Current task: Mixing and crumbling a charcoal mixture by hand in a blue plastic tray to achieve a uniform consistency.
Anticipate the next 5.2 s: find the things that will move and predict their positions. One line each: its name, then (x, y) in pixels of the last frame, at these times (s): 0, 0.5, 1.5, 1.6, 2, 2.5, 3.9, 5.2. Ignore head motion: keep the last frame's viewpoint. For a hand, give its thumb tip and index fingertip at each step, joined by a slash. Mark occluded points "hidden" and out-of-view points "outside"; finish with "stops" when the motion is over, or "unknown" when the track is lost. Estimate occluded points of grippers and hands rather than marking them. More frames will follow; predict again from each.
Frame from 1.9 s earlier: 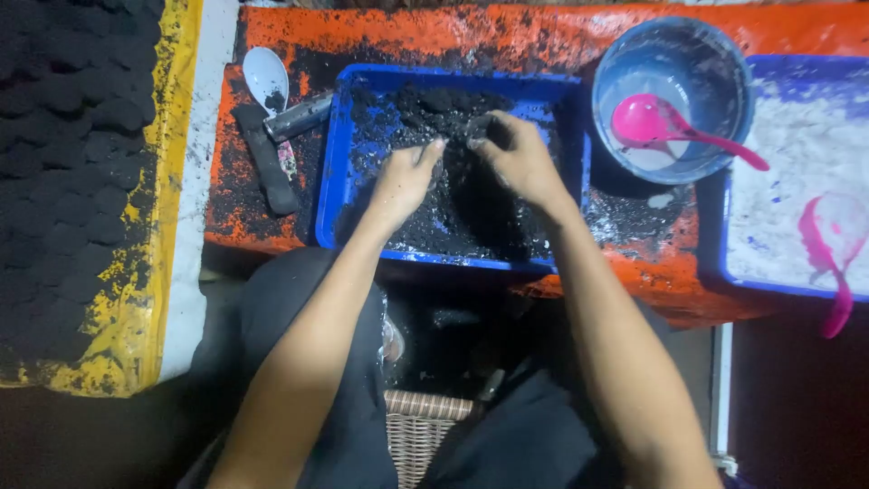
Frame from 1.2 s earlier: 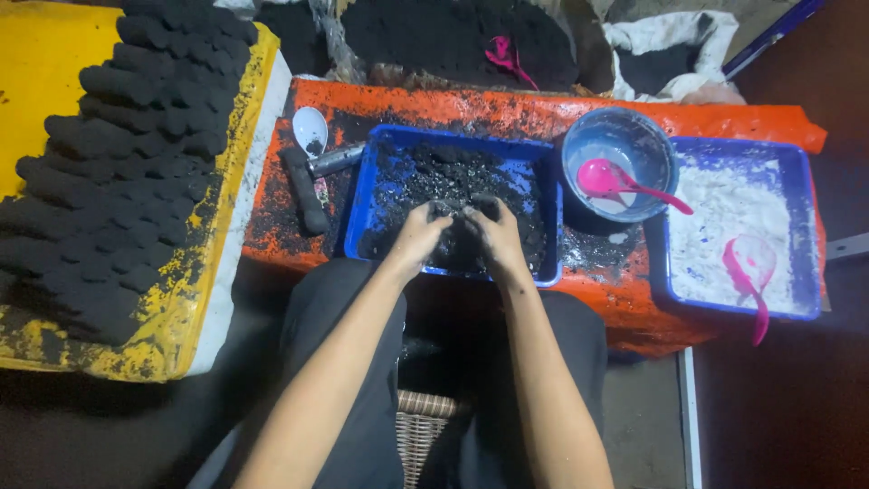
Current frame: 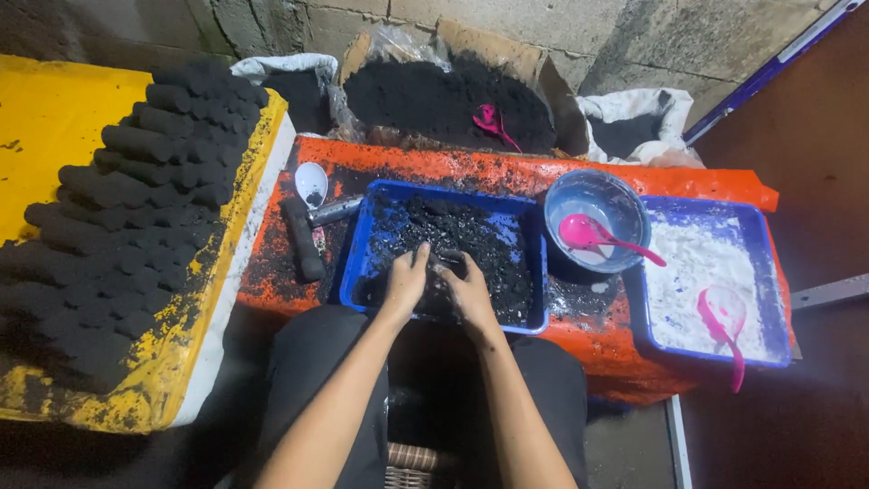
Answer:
left hand: (426, 244)/(427, 258) (448, 254)/(435, 255) (433, 243)/(432, 256) (438, 240)/(429, 245) (439, 270)/(413, 238) (427, 288)/(410, 249) (395, 272)/(389, 250) (392, 262)/(399, 246)
right hand: (436, 267)/(442, 252) (449, 261)/(455, 246) (461, 257)/(461, 243) (463, 255)/(463, 242) (476, 243)/(482, 231) (468, 279)/(479, 243) (470, 280)/(489, 250) (475, 288)/(494, 259)

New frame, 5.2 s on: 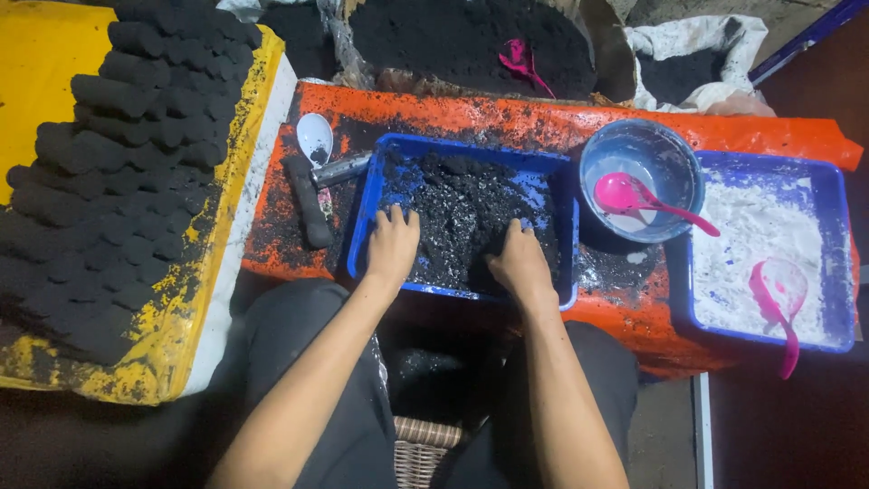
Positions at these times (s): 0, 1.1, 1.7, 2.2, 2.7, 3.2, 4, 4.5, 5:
left hand: (400, 230)/(408, 213) (423, 231)/(412, 208) (447, 243)/(444, 212) (447, 205)/(439, 218) (451, 219)/(430, 217) (435, 212)/(432, 225) (461, 216)/(458, 200) (468, 214)/(461, 199) (461, 209)/(451, 197)
right hand: (492, 263)/(515, 229) (490, 257)/(515, 221) (491, 254)/(503, 220) (475, 211)/(474, 210) (486, 205)/(483, 215) (489, 206)/(480, 215) (475, 200)/(477, 205) (480, 215)/(477, 234) (483, 215)/(493, 204)

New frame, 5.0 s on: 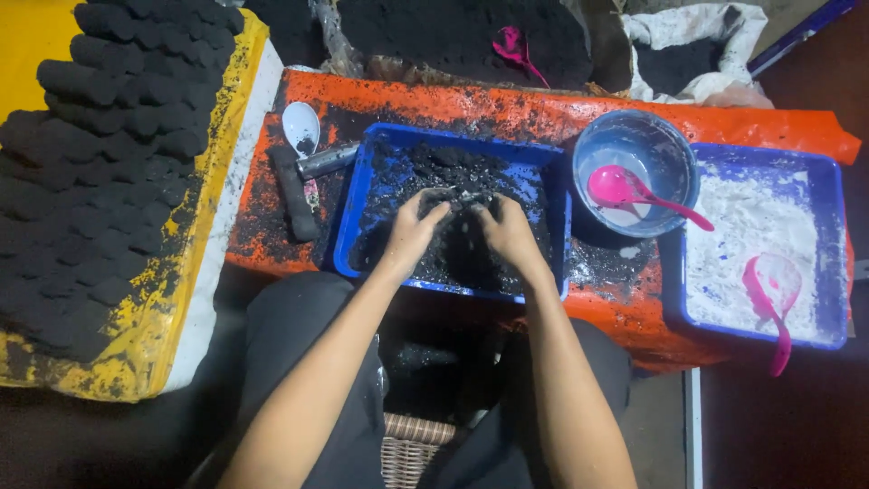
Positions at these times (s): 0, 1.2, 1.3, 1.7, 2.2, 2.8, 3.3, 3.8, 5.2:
left hand: (449, 202)/(439, 190) (455, 211)/(448, 209) (454, 210)/(450, 216) (447, 211)/(442, 185) (456, 231)/(460, 203) (460, 210)/(445, 236) (446, 198)/(430, 193) (454, 195)/(441, 201) (432, 217)/(438, 189)
right hand: (472, 209)/(482, 197) (470, 205)/(472, 199) (466, 203)/(469, 201) (482, 213)/(490, 189) (484, 211)/(496, 186) (476, 214)/(495, 182) (472, 217)/(497, 183) (444, 246)/(461, 181) (464, 207)/(465, 193)

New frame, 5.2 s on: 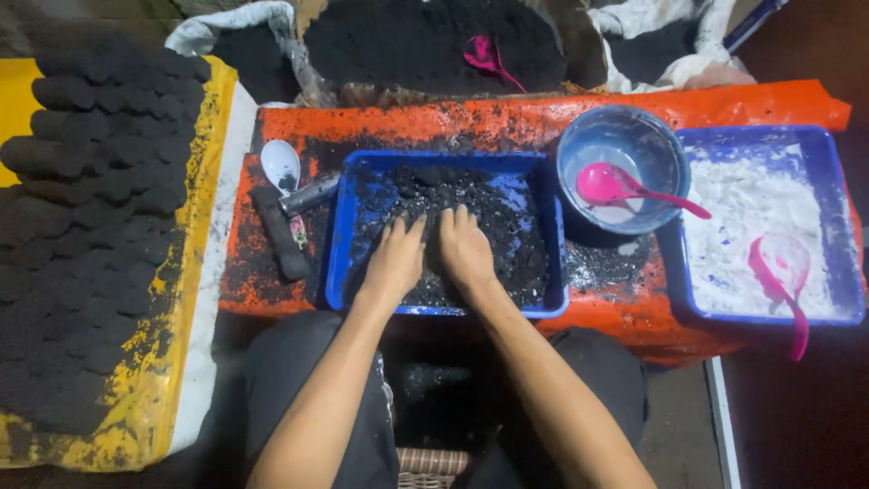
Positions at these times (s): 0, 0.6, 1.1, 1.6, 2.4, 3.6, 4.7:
left hand: (418, 245)/(421, 215) (429, 246)/(425, 220) (427, 247)/(422, 220) (427, 256)/(417, 220) (445, 193)/(437, 166) (433, 215)/(428, 226) (425, 211)/(415, 211)
right hand: (451, 228)/(450, 213) (451, 220)/(457, 211) (453, 218)/(456, 204) (453, 229)/(456, 202) (468, 216)/(472, 201) (480, 232)/(476, 191) (460, 220)/(456, 196)

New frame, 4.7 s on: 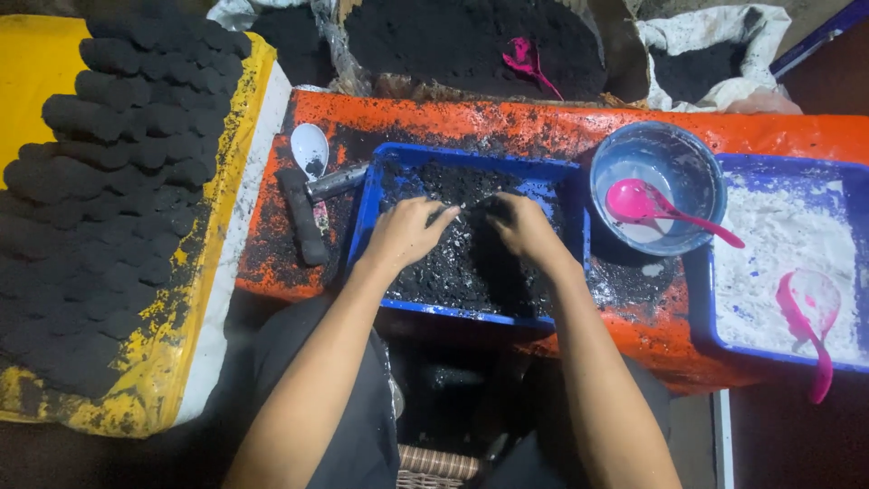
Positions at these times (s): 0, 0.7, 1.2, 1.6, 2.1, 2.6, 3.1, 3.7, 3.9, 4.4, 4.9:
left hand: (454, 209)/(442, 208) (459, 225)/(456, 218) (457, 207)/(448, 231) (458, 227)/(454, 225) (463, 219)/(451, 206) (451, 252)/(450, 207) (420, 261)/(413, 231) (425, 263)/(396, 230) (423, 262)/(398, 227) (431, 265)/(418, 240) (401, 276)/(392, 235)
right hand: (487, 222)/(486, 197) (492, 215)/(496, 205) (496, 223)/(502, 197) (495, 213)/(493, 201) (498, 216)/(501, 194) (472, 248)/(471, 205) (488, 269)/(492, 220) (498, 278)/(512, 231) (492, 277)/(511, 233) (492, 266)/(512, 233) (516, 283)/(519, 231)

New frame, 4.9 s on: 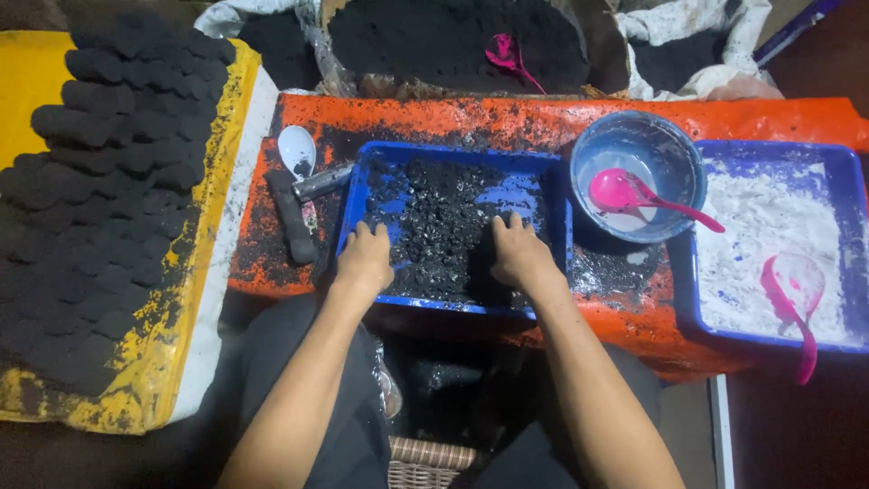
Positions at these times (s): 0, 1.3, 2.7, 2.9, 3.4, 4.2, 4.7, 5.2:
left hand: (386, 270)/(377, 231) (414, 246)/(416, 229) (414, 233)/(412, 215) (433, 220)/(426, 198) (456, 225)/(449, 211) (431, 209)/(435, 231) (435, 215)/(429, 216) (425, 214)/(425, 205)
right hand: (499, 273)/(501, 222) (492, 277)/(492, 229) (482, 213)/(490, 207) (464, 210)/(464, 206) (459, 227)/(459, 210) (464, 226)/(459, 201) (453, 218)/(455, 212) (473, 212)/(481, 196)

